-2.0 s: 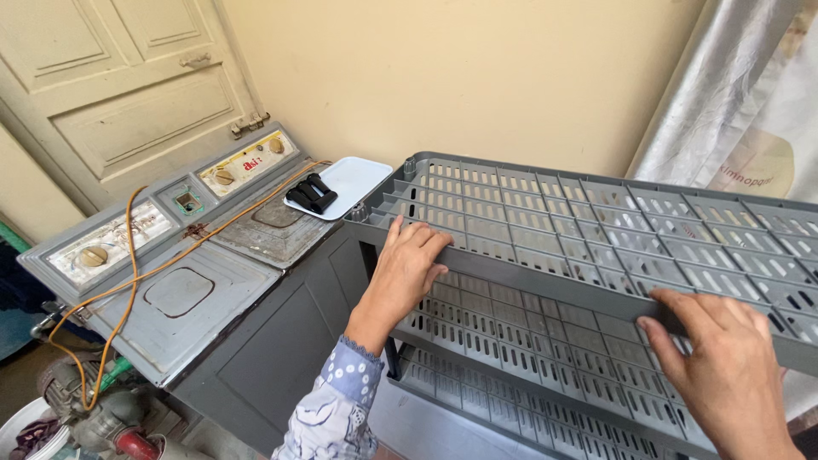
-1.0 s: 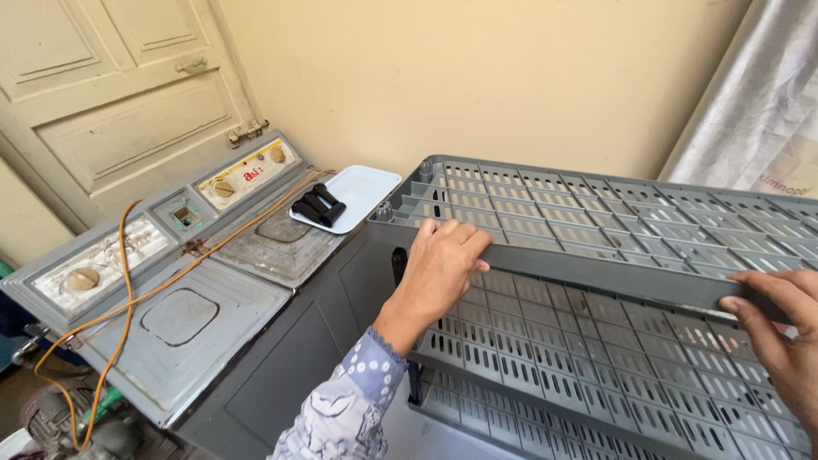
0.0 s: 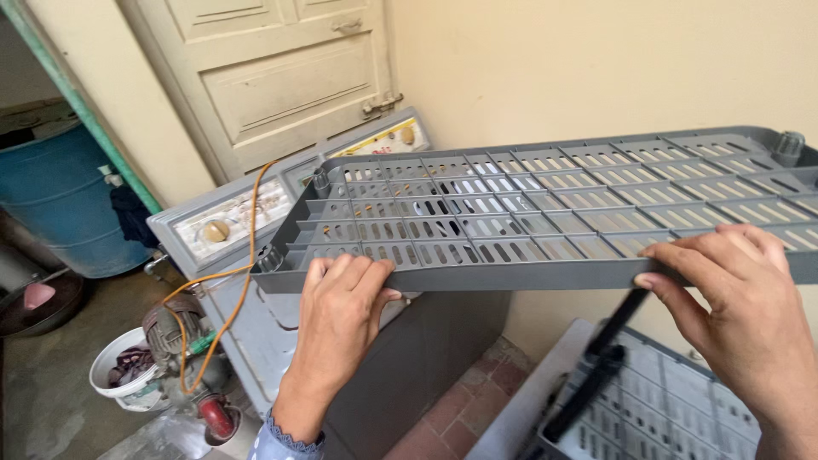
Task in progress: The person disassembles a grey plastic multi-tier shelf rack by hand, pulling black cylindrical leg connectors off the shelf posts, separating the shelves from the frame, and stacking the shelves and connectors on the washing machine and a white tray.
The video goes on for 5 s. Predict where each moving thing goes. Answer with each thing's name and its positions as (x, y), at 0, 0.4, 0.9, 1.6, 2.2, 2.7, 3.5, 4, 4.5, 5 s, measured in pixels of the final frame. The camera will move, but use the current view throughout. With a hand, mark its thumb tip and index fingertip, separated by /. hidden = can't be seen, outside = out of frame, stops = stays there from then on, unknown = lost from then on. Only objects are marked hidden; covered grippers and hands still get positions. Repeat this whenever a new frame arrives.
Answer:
grey slotted plastic shelf: (537, 211) (382, 211) (299, 236) (295, 237) (288, 268) (288, 273) (277, 271) stops
left hand: (395, 291)/(390, 270) (257, 287)/(249, 271) (224, 295)/(219, 281) (252, 293)/(247, 288) (247, 332)/(242, 325) (248, 342)/(252, 334) (255, 330)/(249, 305) (309, 330)/(313, 313) (410, 393)/(421, 372) outside
right hand: (640, 279)/(652, 254) (431, 243)/(436, 226) (347, 238)/(350, 225) (342, 230)/(343, 219) (338, 262)/(339, 251) (341, 271)/(337, 261) (329, 282)/(326, 264) (344, 302)/(347, 288) (444, 373)/(448, 360) outside

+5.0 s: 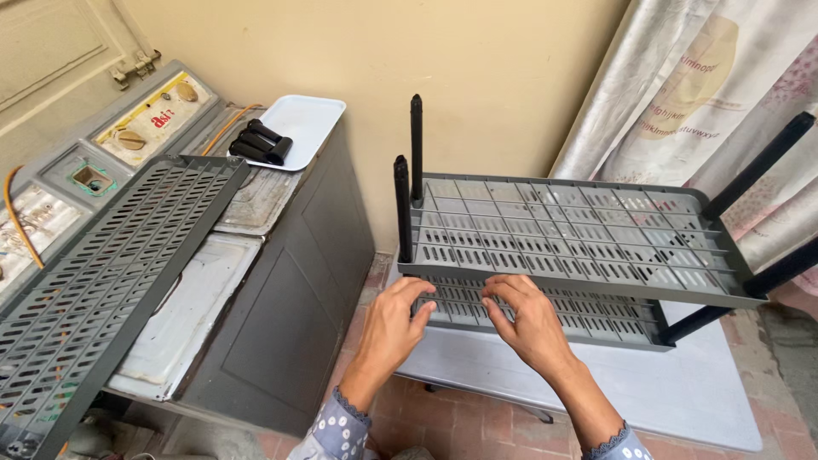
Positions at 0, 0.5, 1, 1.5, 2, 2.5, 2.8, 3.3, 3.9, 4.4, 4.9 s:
long black plastic post: (403, 210) (403, 210) (404, 219) (406, 225) (404, 226) (402, 200) (416, 199) (341, 159) (294, 132) (305, 146) (305, 149)
left hand: (434, 305)/(430, 289) (414, 288)/(401, 261) (414, 281)/(406, 253) (416, 281)/(410, 251) (416, 286)/(407, 262) (418, 285)/(409, 260) (416, 257)/(404, 232) (373, 212)/(370, 206) (295, 165)/(281, 158) (300, 172)/(290, 162) (299, 177)/(297, 172)
right hand: (486, 304)/(485, 294) (465, 284)/(464, 265) (384, 233)/(400, 228) (385, 235)/(400, 239) (382, 233)/(397, 240) (378, 214)/(394, 219) (390, 212)/(405, 214) (347, 202)/(347, 188) (290, 150)/(304, 145) (303, 162)/(314, 160) (309, 171)/(316, 157)

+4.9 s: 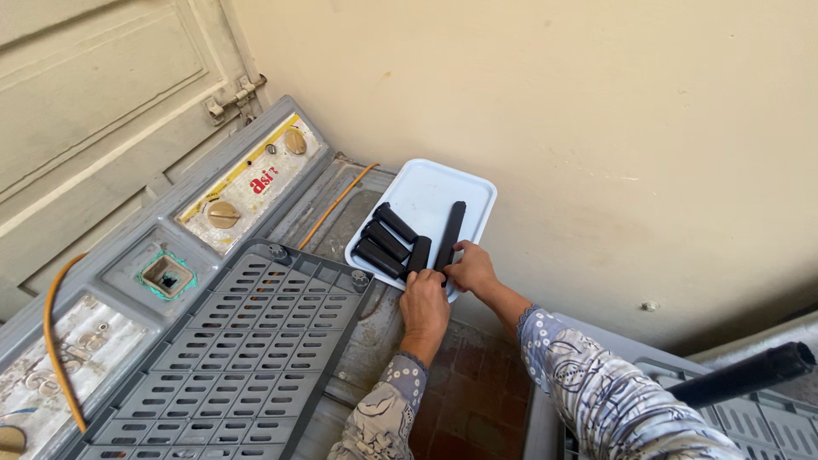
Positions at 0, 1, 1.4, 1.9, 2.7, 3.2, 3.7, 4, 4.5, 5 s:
long black plastic post: (735, 378) (735, 378) (735, 378) (735, 378) (725, 378) (739, 383) (730, 372) (734, 378) (747, 392) outside
left hand: (443, 288)/(442, 280) (651, 392)/(643, 372) outside outside/(661, 443) (637, 446)/(634, 405) (642, 453)/(640, 409) (643, 454)/(637, 410) (640, 456)/(634, 411) (642, 456)/(638, 412) (644, 459)/(639, 417)
right hand: (448, 270)/(457, 248) (659, 408)/(652, 376) outside (696, 453)/(698, 419) (653, 389)/(666, 392) (660, 391)/(675, 401) (659, 379)/(672, 392) (666, 382)/(676, 394) (675, 395)/(683, 400) (723, 364)/(725, 381)

